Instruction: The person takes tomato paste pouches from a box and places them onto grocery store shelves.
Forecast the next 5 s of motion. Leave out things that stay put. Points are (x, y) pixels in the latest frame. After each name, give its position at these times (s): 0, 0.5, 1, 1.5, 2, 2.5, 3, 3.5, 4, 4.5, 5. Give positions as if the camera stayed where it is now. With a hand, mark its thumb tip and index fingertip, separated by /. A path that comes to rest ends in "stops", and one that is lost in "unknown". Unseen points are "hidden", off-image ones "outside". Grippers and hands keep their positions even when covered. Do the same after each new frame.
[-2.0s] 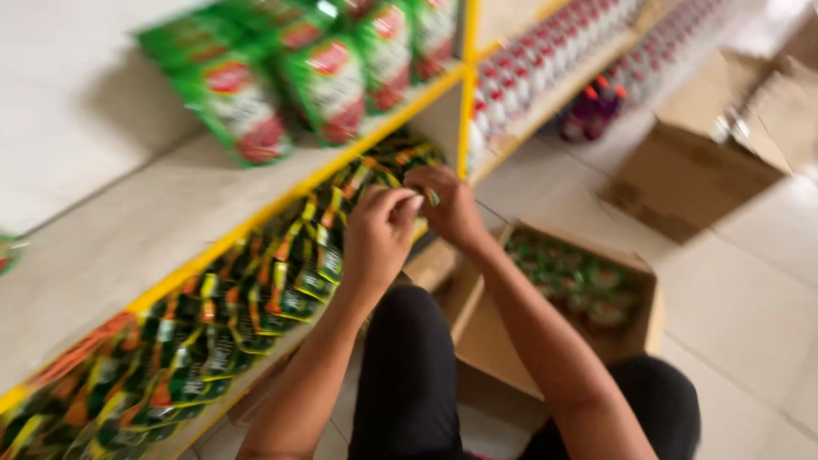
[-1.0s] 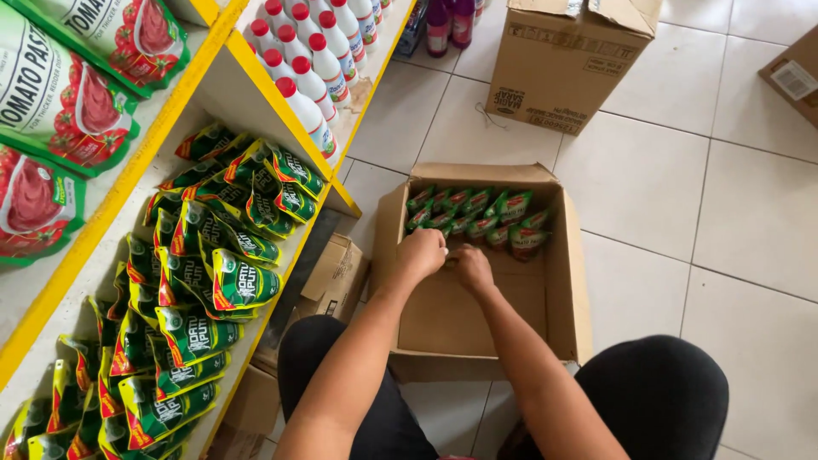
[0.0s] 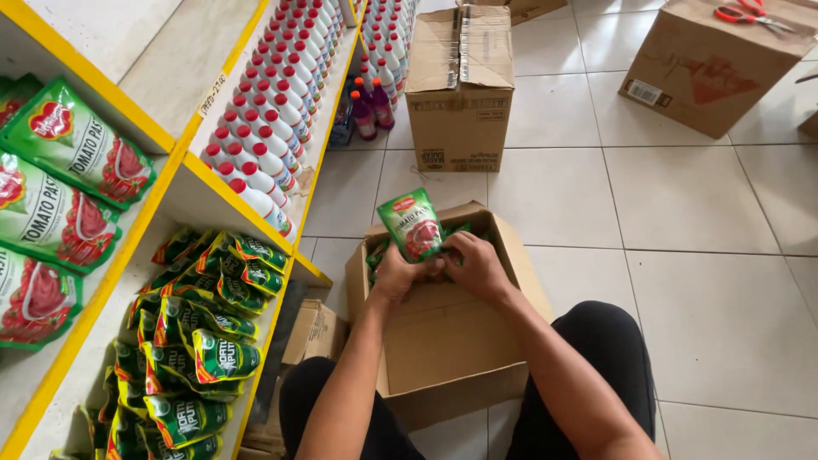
green tomato paste pouch: (412, 226) (426, 200) (443, 200) (412, 233) (380, 247) (138, 327) outside outside outside outside outside
left hand: (444, 265)/(437, 243) (411, 239)/(409, 225) (413, 248)/(419, 235) (391, 224)/(390, 232) (361, 236)/(365, 243) (109, 322)/(119, 332) outside outside outside outside (338, 300)/(329, 305)
right hand: (443, 258)/(446, 247) (448, 240)/(456, 241) (454, 224)/(446, 212) (434, 239)/(426, 235) (421, 217)/(414, 218) (239, 303)/(233, 303) (31, 364)/(29, 351) (42, 363)/(43, 344) (20, 402)/(36, 373) (78, 381)/(83, 368) (324, 262)/(328, 262)

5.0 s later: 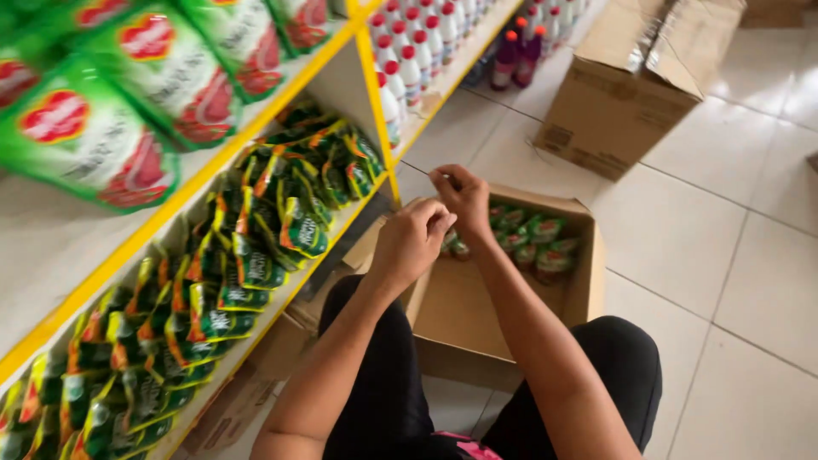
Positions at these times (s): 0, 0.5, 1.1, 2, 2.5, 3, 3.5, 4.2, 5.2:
green tomato paste pouch: hidden (498, 238) (470, 260) (456, 269) (452, 247) (470, 228) (465, 245) (478, 275) outside
left hand: (449, 212)/(437, 213) (347, 280)/(344, 275) (255, 312)/(247, 307) (269, 347)/(256, 336) (455, 269)/(452, 250) (438, 244)/(441, 245) (467, 268)/(461, 253) (459, 248)/(463, 255) outside
right hand: (433, 174)/(435, 177) (499, 237)/(494, 225) (472, 254)/(476, 251) (465, 248)/(466, 237) (491, 251)/(484, 246) (483, 252)/(484, 254) (471, 270)/(479, 250) (510, 249)/(507, 251) outside

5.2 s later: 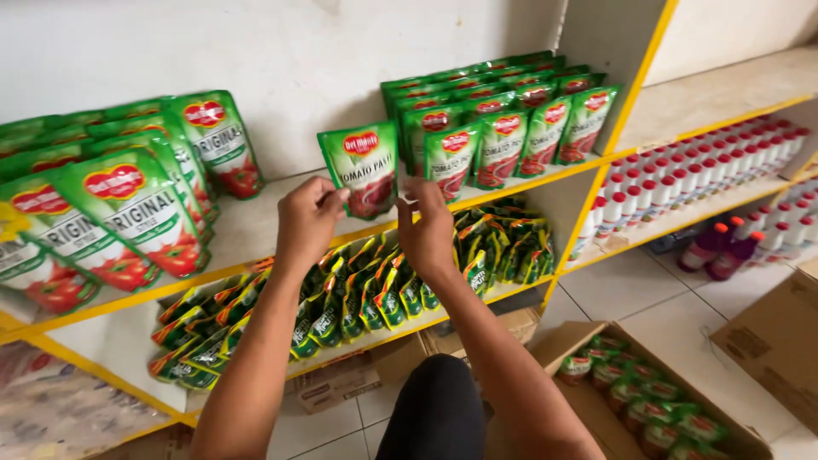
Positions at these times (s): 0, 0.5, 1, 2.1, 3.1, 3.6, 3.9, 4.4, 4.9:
green tomato paste pouch: (363, 170) (356, 134) (356, 115) (374, 112) stops
green tomato paste pouch: (687, 450) (687, 450) (687, 450) (687, 450) (688, 441) (650, 396) (650, 348) stops
left hand: (348, 193)/(342, 201) (342, 152)/(338, 156) (343, 137)/(339, 136) (335, 138)/(330, 130) outside (645, 397)/(649, 410) (636, 348)/(645, 355) (608, 354)/(612, 354) (612, 347)/(615, 354)
right hand: (397, 202)/(400, 189) (343, 194)/(364, 177) (340, 174)/(368, 153) (423, 245)/(427, 227) (689, 449)/(691, 448) (676, 378)/(670, 382) (689, 384)/(673, 388) (656, 387)/(655, 389) (610, 381)/(682, 370)

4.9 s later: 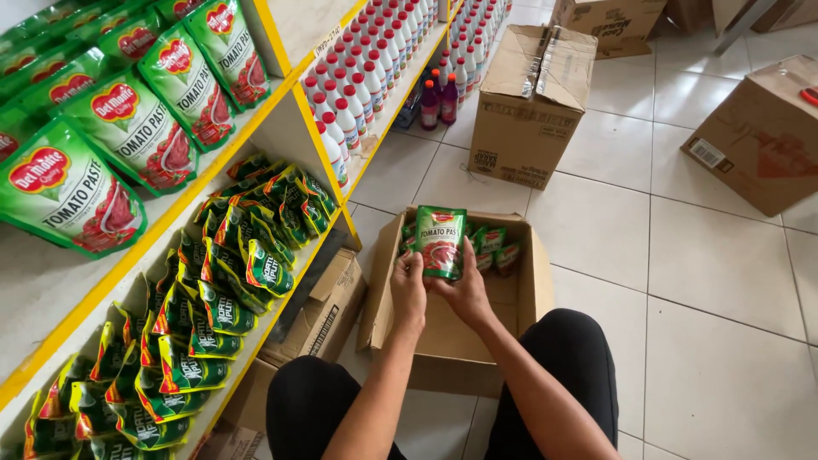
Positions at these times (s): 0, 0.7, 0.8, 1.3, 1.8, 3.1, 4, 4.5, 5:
green tomato paste pouch: (440, 241) (433, 229) (426, 228) (440, 247) (424, 261) outside outside stops
left hand: (415, 255)/(421, 256) (418, 256)/(419, 261) (411, 255)/(412, 260) (420, 255)/(421, 256) (404, 271)/(405, 272) outside outside (378, 231)/(375, 237) (447, 285)/(445, 290)
right hand: (429, 285)/(465, 237) (456, 272)/(470, 234) (453, 269)/(466, 227) (467, 248)/(461, 246) (449, 256)/(450, 259) outside/(2, 267) (40, 345)/(26, 323) (400, 198)/(397, 198) (494, 264)/(488, 257)

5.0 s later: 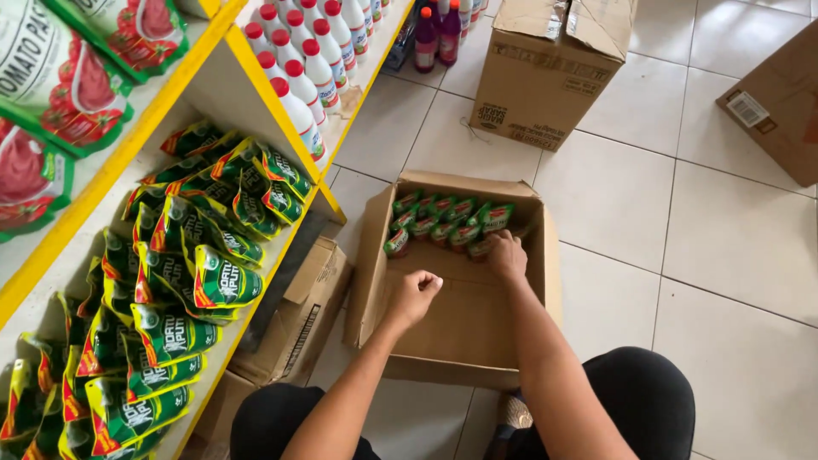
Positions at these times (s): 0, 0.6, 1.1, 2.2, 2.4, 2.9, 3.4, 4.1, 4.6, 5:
green tomato paste pouch: (482, 247) (452, 279) (451, 258) (434, 265) (434, 255) (458, 256) (447, 264) (463, 267) (467, 266) (409, 237)
left hand: (441, 280)/(438, 284) (457, 289)/(455, 283) (426, 271)/(432, 268) (418, 270)/(414, 278) (424, 272)/(418, 279) (429, 273)/(426, 273) (415, 275)/(414, 278) (428, 276)/(425, 276) (426, 270)/(428, 274) (376, 275)/(373, 267)
right hand: (492, 245)/(485, 236) (470, 255)/(468, 255) (465, 276)/(461, 280) (448, 290)/(466, 263) (462, 281)/(467, 264) (468, 273)/(463, 269) (482, 267)/(477, 256) (497, 258)/(499, 255) (510, 260)/(503, 261) (438, 245)/(438, 244)

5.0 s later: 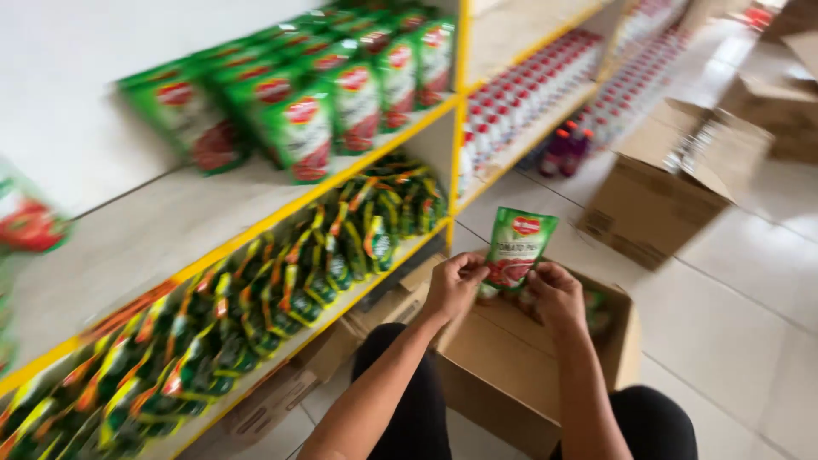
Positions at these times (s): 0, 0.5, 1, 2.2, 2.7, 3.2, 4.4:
green tomato paste pouch: (518, 249) (245, 160) (203, 143) (235, 161) stops
green tomato paste pouch: hidden hidden hidden hidden (579, 298) (560, 295) (538, 282)
left hand: (484, 268)/(483, 263) (221, 203)/(212, 208) (193, 178)/(184, 182) (204, 177)/(165, 157) (495, 258)/(489, 260) (525, 334)/(515, 338) (511, 287)/(512, 299)
right hand: (532, 272)/(533, 271) (291, 176)/(294, 177) (240, 200)/(227, 180) (251, 233)/(249, 225) (470, 270)/(473, 267) (565, 308)/(574, 287) (554, 309)/(549, 318)

